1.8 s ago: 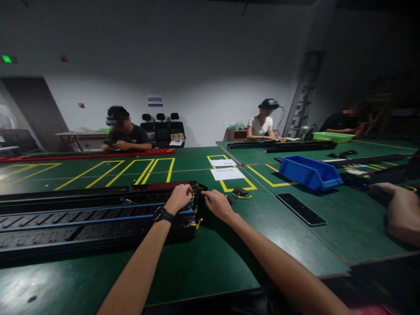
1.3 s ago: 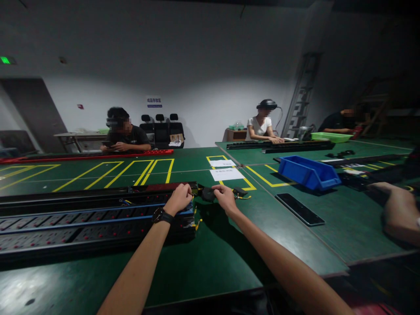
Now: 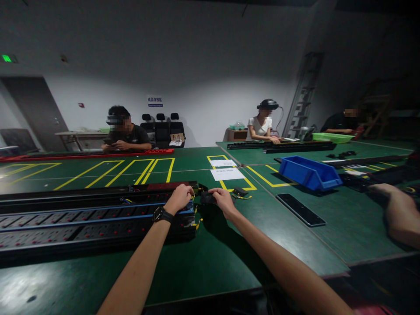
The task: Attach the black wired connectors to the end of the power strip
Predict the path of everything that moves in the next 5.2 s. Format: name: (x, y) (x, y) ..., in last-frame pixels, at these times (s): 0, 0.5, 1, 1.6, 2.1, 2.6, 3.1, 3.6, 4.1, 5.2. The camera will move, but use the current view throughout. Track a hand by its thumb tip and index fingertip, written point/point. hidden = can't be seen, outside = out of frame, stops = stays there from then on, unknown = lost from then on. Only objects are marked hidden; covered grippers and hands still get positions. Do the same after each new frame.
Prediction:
black plastic connector cap: (207, 198) (206, 198) (205, 198) (205, 197) (218, 188) (229, 190) (240, 192) (239, 191) (239, 192) (236, 189)
left hand: (188, 194)/(194, 195) (190, 189)/(193, 190) (200, 192)/(199, 194) (203, 197)/(201, 195) (196, 189)/(197, 189) (194, 191)/(198, 188) stops

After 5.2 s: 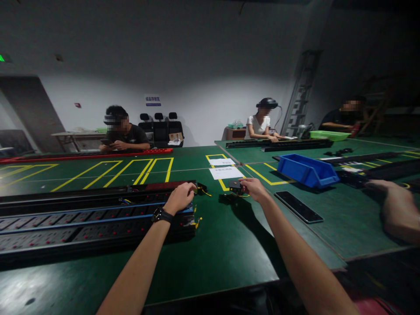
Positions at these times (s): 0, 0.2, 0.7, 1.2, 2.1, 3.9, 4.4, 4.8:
black plastic connector cap: (235, 187) (231, 187) (229, 188) (228, 191) (225, 194) hidden hidden hidden
left hand: (193, 191)/(197, 190) (193, 191)/(196, 191) (193, 191)/(196, 191) (193, 191)/(196, 191) (193, 192)/(196, 191) (185, 190)/(187, 188) stops
right hand: (239, 184)/(237, 181) (236, 185)/(233, 182) (234, 187)/(231, 184) (234, 191)/(231, 187) (230, 197)/(226, 193) (213, 184)/(212, 183) unknown

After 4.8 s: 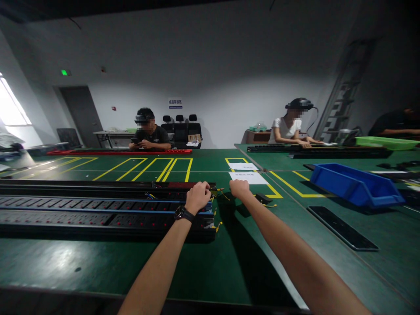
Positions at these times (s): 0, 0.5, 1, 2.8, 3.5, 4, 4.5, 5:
small black wired connector: (215, 190) (221, 192) (219, 192) (238, 189) stops

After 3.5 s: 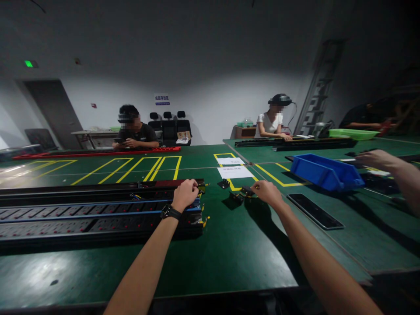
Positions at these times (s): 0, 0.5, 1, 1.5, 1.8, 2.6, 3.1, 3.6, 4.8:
right hand: (254, 188)/(253, 190) (246, 188)/(246, 190) (246, 188)/(241, 186) (242, 192)/(240, 192) (241, 190)/(240, 191) (206, 203)/(204, 202) (204, 207)/(203, 204) (203, 214)/(202, 211) (204, 217)/(205, 215)

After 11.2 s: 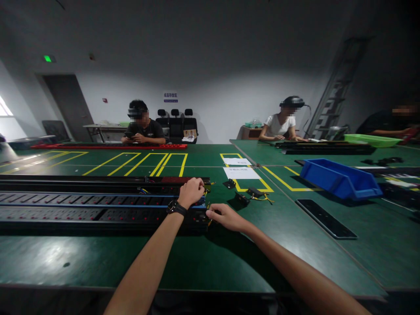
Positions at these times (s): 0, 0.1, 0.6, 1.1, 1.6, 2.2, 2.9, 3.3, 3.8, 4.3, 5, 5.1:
black plastic connector cap: (242, 199) (242, 199) (242, 199) (242, 199) (242, 199) (243, 197) (243, 195) (251, 192) (256, 184) (264, 182) stops
right hand: (206, 212)/(213, 219) (206, 212)/(213, 219) (206, 212)/(213, 219) (206, 212)/(213, 219) (206, 212)/(211, 219) (232, 186)/(232, 190) (240, 193)/(243, 197) (253, 187)/(255, 190) (260, 178)/(261, 182) (268, 175)/(273, 183) unknown

